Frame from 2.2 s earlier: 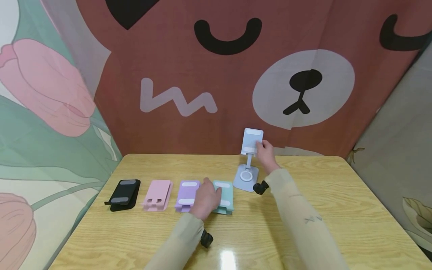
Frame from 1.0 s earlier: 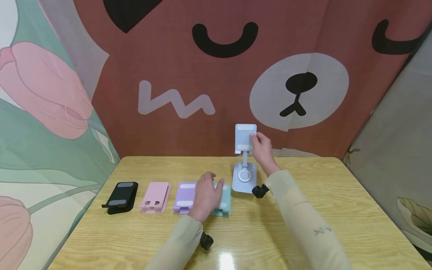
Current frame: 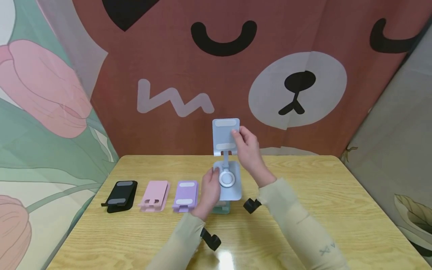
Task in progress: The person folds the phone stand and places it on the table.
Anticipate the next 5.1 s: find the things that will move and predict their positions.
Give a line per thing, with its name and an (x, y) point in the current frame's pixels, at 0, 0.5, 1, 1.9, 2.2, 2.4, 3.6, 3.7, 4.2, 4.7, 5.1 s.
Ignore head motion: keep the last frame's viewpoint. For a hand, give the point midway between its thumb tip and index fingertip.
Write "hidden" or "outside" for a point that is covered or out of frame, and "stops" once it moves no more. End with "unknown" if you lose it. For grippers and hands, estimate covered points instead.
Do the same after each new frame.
light blue folding phone stand: (226, 159) (226, 164) (225, 164) (225, 163) (224, 164) (223, 167) stops
left hand: (221, 168) (221, 170) (219, 169) (220, 168) (218, 168) (217, 168) (216, 165) (215, 164) (210, 160) (217, 162) (219, 164)
right hand: (233, 131) (234, 135) (233, 134) (237, 136) (234, 140) (233, 144) (231, 152) (231, 152) (229, 150) (231, 150) (228, 152)

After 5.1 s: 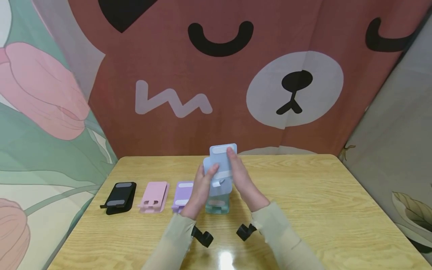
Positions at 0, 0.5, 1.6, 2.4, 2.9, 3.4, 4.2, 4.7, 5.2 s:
light blue folding phone stand: (220, 170) (220, 170) (220, 172) (222, 175) (222, 175) (223, 176) (228, 179) (236, 181) (244, 182)
left hand: (217, 164) (217, 165) (216, 166) (218, 168) (219, 168) (220, 169) (225, 170) (233, 173) (226, 169)
right hand: (227, 152) (227, 154) (227, 160) (231, 162) (231, 162) (231, 164) (235, 166) (243, 167) (251, 169)

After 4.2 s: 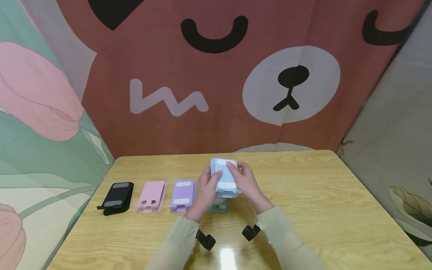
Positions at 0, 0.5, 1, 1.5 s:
light blue folding phone stand: (225, 178) (233, 179) (241, 181) (249, 185)
left hand: (222, 168) (230, 171) (223, 168) (218, 167)
right hand: (233, 165) (240, 165) (249, 167) (256, 173)

